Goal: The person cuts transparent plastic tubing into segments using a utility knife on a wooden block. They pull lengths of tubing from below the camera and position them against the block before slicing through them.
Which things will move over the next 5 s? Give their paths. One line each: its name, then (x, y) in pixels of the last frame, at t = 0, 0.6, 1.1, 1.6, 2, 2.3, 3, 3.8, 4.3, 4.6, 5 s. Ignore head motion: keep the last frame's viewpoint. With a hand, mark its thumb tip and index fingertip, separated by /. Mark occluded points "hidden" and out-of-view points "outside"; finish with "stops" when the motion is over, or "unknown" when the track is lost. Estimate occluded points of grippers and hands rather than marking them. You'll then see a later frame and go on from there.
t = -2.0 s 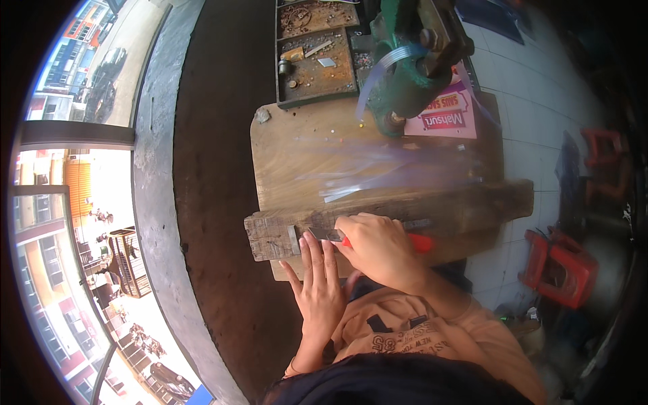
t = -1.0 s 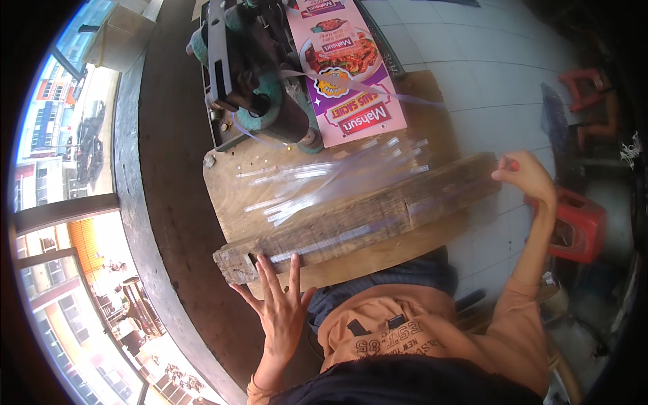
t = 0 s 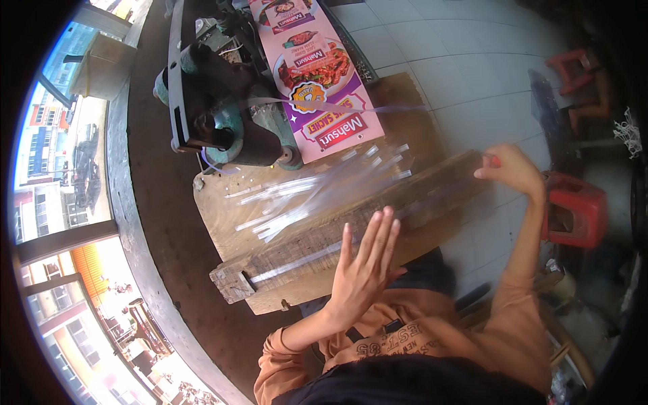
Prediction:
red utility knife: (493, 161) (497, 157) (524, 174) (413, 246) (408, 241) (407, 239) (406, 240) (446, 215) (456, 219) (454, 222) (380, 246)
long transparent plastic tubing: (370, 231) (370, 225) (366, 230) (370, 228) (369, 231) (370, 228) (372, 235) (416, 209) (425, 205) (422, 211) (329, 256)
short transparent tubing segment: hidden hidden hidden hidden hidden hidden hidden (311, 258) (302, 255) (305, 204) hidden
left hand: (394, 267)/(385, 219) (363, 269)/(364, 231) (346, 276)/(345, 238) (384, 229)/(396, 211) (385, 228)/(410, 217) (384, 230)/(410, 217) (387, 238)/(411, 219) (382, 238)/(394, 217) (311, 218)/(307, 218) (375, 174)/(382, 152) (258, 267)/(254, 257)
right hand: (479, 175)/(493, 171) (478, 176)/(489, 151) (508, 172)/(522, 152) (410, 255)/(415, 244) (404, 250)/(411, 241) (401, 249)/(411, 244) (399, 246)/(410, 245) (431, 213)/(438, 204) (440, 212)/(445, 210) (436, 215)/(439, 213) (360, 249)/(366, 244)

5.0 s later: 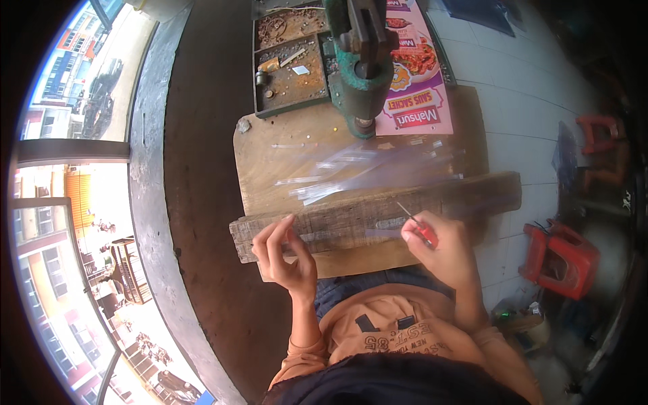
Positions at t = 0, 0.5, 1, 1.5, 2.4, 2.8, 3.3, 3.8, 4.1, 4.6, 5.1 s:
red utility knife: (426, 235) (321, 244) (312, 243) (317, 246) (490, 199) stops
long transparent plastic tubing: (375, 234) (303, 245) (296, 245) (293, 242) (392, 224) (389, 225) (390, 225) (390, 223) (389, 224) (393, 223) (384, 228)
left hand: (289, 230)/(290, 218) (276, 254)/(273, 247) (276, 253)/(273, 247) (310, 272)/(298, 249) (312, 271)/(317, 237) (314, 270)/(326, 238) (318, 268)/(328, 236) (321, 271)/(314, 237) (396, 268)/(370, 224) (388, 257)/(382, 222) (441, 247)/(456, 207)
right hand: (407, 234)/(413, 230) (315, 248)/(321, 238) (307, 246)/(316, 239) (304, 245)/(316, 242) (472, 206)/(489, 204) (472, 207)/(486, 205) (471, 207)/(486, 204) (470, 205)/(484, 201) (471, 206)/(484, 200) (469, 206)/(488, 202) (473, 205)/(496, 187)

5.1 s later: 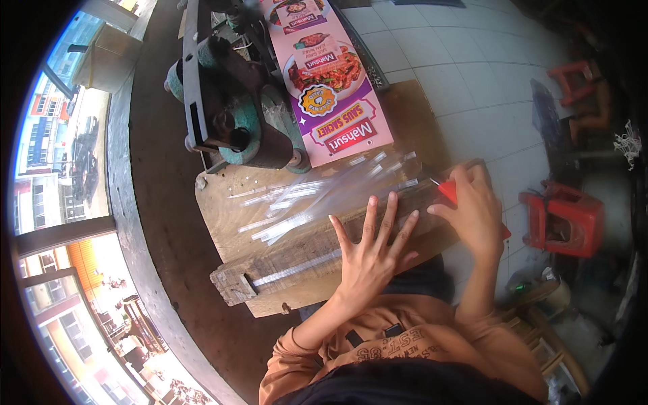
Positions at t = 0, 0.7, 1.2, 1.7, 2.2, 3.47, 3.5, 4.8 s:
red utility knife: (453, 193) (442, 243) (414, 254) (415, 255) (416, 253) (414, 251) (415, 251) (458, 221)
long transparent plastic tubing: (349, 249) (382, 235) (356, 245) (354, 247) (356, 247) (356, 246) (357, 245) (433, 213)
left hand: (414, 254)/(418, 213) (390, 237)/(418, 210) stops
right hand: (438, 206)/(459, 182) (435, 250)/(440, 228) (406, 263)/(415, 248) (407, 263)/(414, 249) (408, 263)/(416, 248) (402, 266)/(417, 250) (402, 266)/(417, 251) (448, 215)/(453, 203)

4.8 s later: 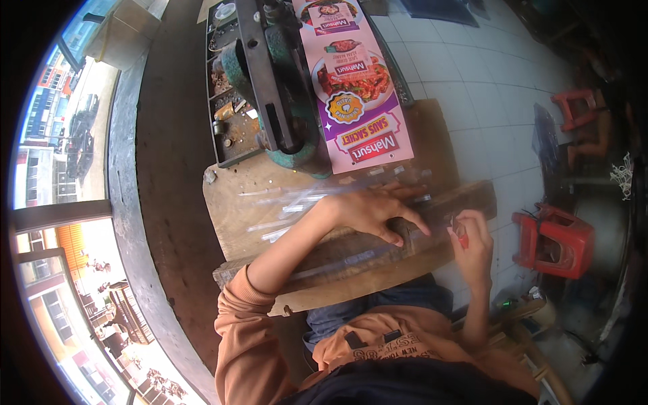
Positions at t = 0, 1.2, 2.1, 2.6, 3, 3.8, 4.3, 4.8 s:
red utility knife: (462, 237) (468, 231) (342, 280) (311, 284) (306, 279) (306, 280) (452, 223) (459, 209)
long transparent plastic tubing: (438, 228) (435, 220) (296, 281) (281, 288) (280, 281) (274, 279) (355, 257) (356, 254)
short transparent tubing segment: (339, 263) (282, 319) hidden hidden hidden hidden hidden hidden
left hand: (399, 247)/(427, 229) (299, 334)/(288, 341) (263, 288)/(254, 286) (267, 290)/(251, 288) (267, 292)/(252, 288) (296, 288)/(275, 278) (307, 292)/(265, 275) (313, 293)/(265, 275)
right hand: (452, 230)/(458, 220) (456, 223)/(459, 222) (336, 282)/(329, 271) (296, 289)/(296, 275) (289, 285)/(293, 268) (287, 281)/(292, 269) (430, 231)/(445, 222) (440, 220)/(458, 213)

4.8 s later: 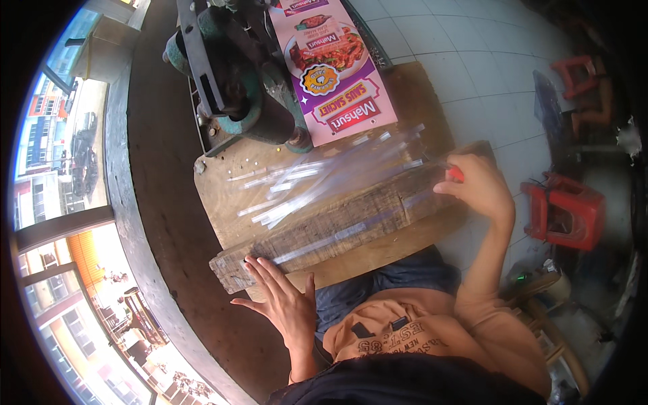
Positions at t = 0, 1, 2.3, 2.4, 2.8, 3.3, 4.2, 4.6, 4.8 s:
red utility knife: (457, 175) (451, 172) (415, 229) (414, 229) (412, 234) (414, 232) (406, 227) (418, 229) (431, 225)
long transparent plastic tubing: (349, 231) (341, 233) (335, 236) (336, 235) (335, 239) (337, 240) (331, 243) (325, 240) (324, 243)
left hand: (312, 275)/(260, 261) (416, 219)/(425, 185) (395, 228)/(390, 205) (397, 228)/(391, 206) (400, 228)/(392, 209) (400, 228)/(394, 212) (395, 226)/(392, 212) (392, 234)/(389, 209) (385, 231)/(390, 209)
right hand: (437, 188)/(457, 179) (436, 185)/(452, 176) (410, 237)/(419, 234) (409, 238)/(418, 234) (407, 240)/(416, 234) (404, 238)/(416, 238) (400, 235)/(411, 234) (410, 230)/(421, 229) (417, 225)/(429, 223)

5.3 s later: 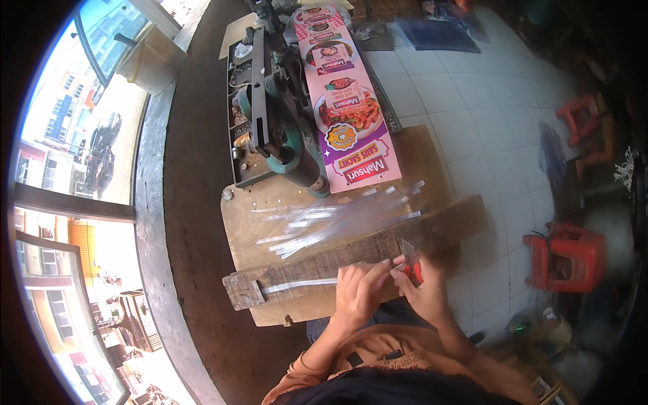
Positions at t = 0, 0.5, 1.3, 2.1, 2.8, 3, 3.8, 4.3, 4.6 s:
red utility knife: (415, 269) (454, 258) (422, 255) (352, 228) stops
long transparent plastic tubing: (326, 281) (367, 270) hidden hidden hidden hidden hidden hidden hidden
left hand: (382, 272)/(383, 260) (341, 273)/(345, 264) (318, 284)/(307, 265) stops
right hand: (391, 274)/(398, 263) (426, 257)/(429, 256) (417, 256)/(412, 230) (331, 253)/(328, 229) (335, 250)/(339, 231) (335, 249)/(340, 232) unknown

